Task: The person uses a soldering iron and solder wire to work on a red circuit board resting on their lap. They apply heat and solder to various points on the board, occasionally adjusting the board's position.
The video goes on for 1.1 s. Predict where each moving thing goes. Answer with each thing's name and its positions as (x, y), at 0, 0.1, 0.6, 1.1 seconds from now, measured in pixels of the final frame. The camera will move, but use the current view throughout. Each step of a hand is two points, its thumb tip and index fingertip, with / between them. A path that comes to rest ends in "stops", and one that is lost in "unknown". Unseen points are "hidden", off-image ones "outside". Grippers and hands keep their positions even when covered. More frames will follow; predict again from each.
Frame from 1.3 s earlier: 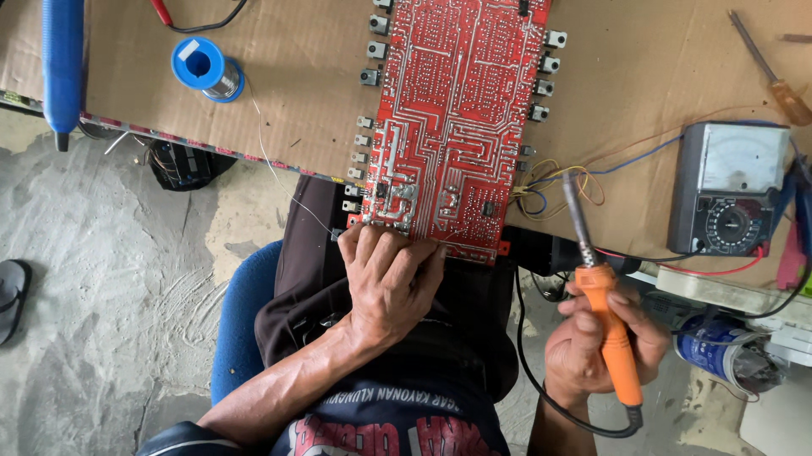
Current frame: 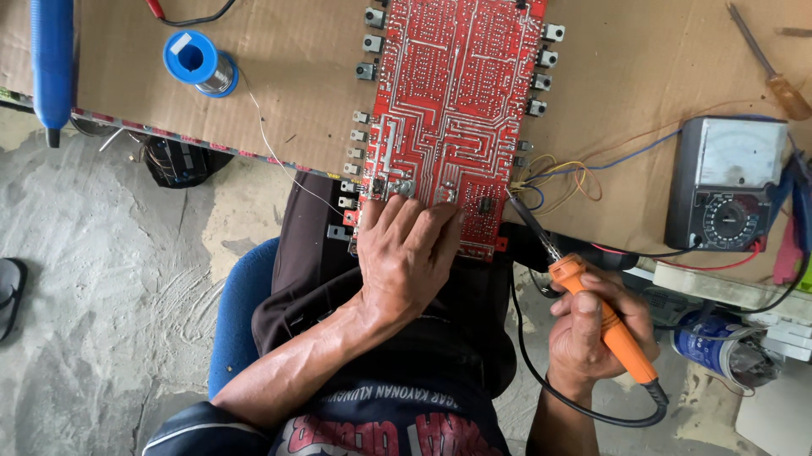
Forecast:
left hand: (459, 211)/(449, 214) (460, 206)/(451, 209) (468, 223)/(460, 222) (468, 228)/(460, 241)
right hand: (588, 297)/(591, 285) (591, 296)/(593, 284) (601, 304)/(599, 294) (598, 306)/(595, 302)

